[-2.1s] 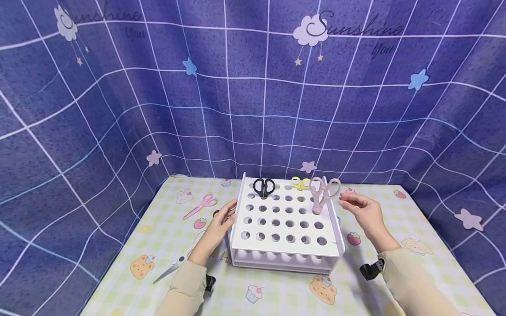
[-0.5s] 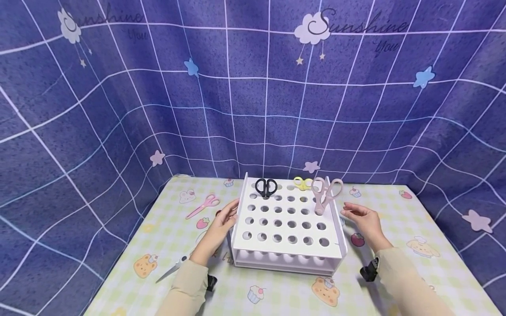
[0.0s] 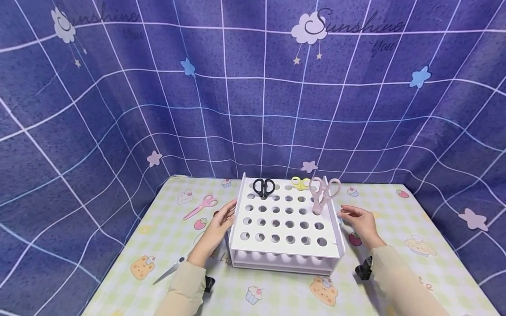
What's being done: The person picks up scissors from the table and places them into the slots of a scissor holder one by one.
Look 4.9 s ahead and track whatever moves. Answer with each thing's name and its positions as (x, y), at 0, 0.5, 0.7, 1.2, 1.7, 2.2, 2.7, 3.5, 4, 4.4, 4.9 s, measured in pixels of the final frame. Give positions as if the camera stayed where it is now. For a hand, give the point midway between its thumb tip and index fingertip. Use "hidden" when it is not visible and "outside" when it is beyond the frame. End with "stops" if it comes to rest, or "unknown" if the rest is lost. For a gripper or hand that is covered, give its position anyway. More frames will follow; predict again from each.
light blue scissors: (341, 225) (341, 225) (341, 225) (341, 225) (340, 228) (341, 228) (343, 231) (345, 221) (346, 216) (349, 205) (353, 196)
right hand: (336, 210) (334, 212) (334, 212) (334, 215) (333, 215) (335, 215) (337, 215) (346, 206) (351, 201) (355, 194) (359, 188)

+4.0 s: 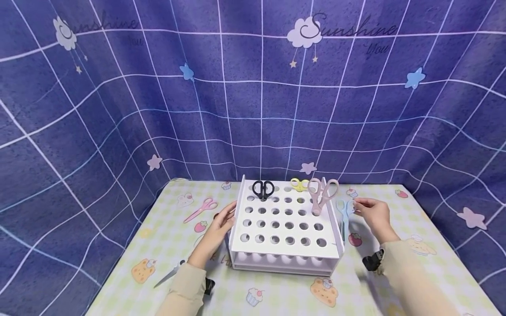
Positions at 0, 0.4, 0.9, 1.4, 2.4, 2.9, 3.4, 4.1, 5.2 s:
light blue scissors: (345, 216) (348, 206) (351, 196) (354, 193) (349, 186) (333, 185) (317, 183) (294, 186) (281, 194)
right hand: (350, 201) (354, 195) (357, 188) (363, 185) (363, 177) (345, 176) (327, 176) (305, 178) (289, 186)

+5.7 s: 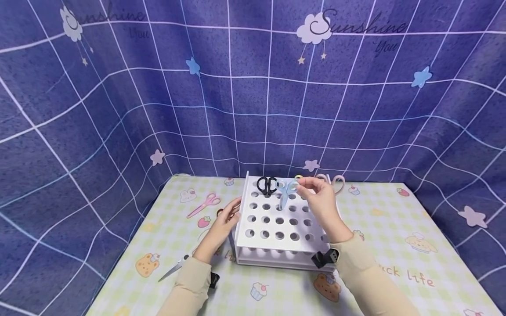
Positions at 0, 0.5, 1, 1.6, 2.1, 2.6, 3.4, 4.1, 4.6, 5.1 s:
light blue scissors: (285, 193) (283, 195) (282, 196) (281, 200) stops
right hand: (291, 185) (289, 188) (287, 190) (286, 194) (286, 196) (285, 199) (284, 199) (283, 199) (284, 197) (294, 199)

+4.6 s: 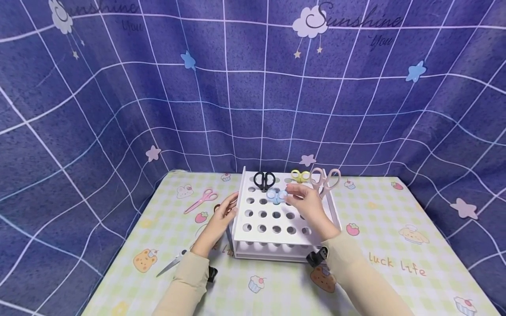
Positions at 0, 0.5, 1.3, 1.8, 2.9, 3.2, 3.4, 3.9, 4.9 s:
right hand: (281, 192) (290, 194) (311, 199) (324, 197) stops

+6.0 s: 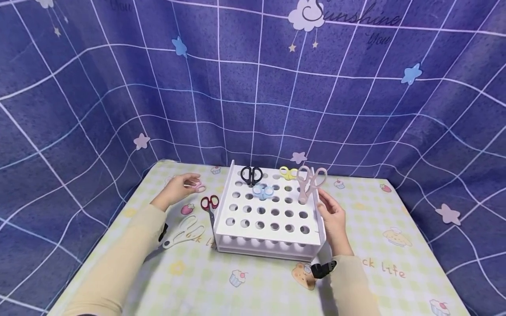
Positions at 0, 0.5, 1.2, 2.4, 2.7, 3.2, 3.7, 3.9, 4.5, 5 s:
left hand: (194, 183) (194, 178) (190, 175) (188, 181) (188, 182) (188, 184) (191, 184) (190, 183) (186, 180) (181, 175)

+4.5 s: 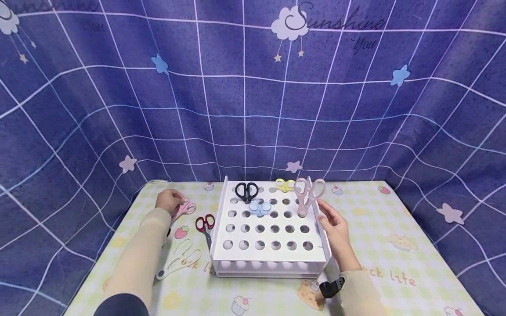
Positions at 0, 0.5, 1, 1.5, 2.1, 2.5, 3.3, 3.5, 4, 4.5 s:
bright pink scissors: (183, 211) (177, 209) (180, 206) (182, 202) (194, 192) (199, 189) (201, 178) (204, 178) (213, 184) (218, 185)
left hand: (178, 200) (172, 194) (174, 191) (172, 188) (180, 183) (185, 180) (185, 171) (186, 171) (193, 177) (195, 178)

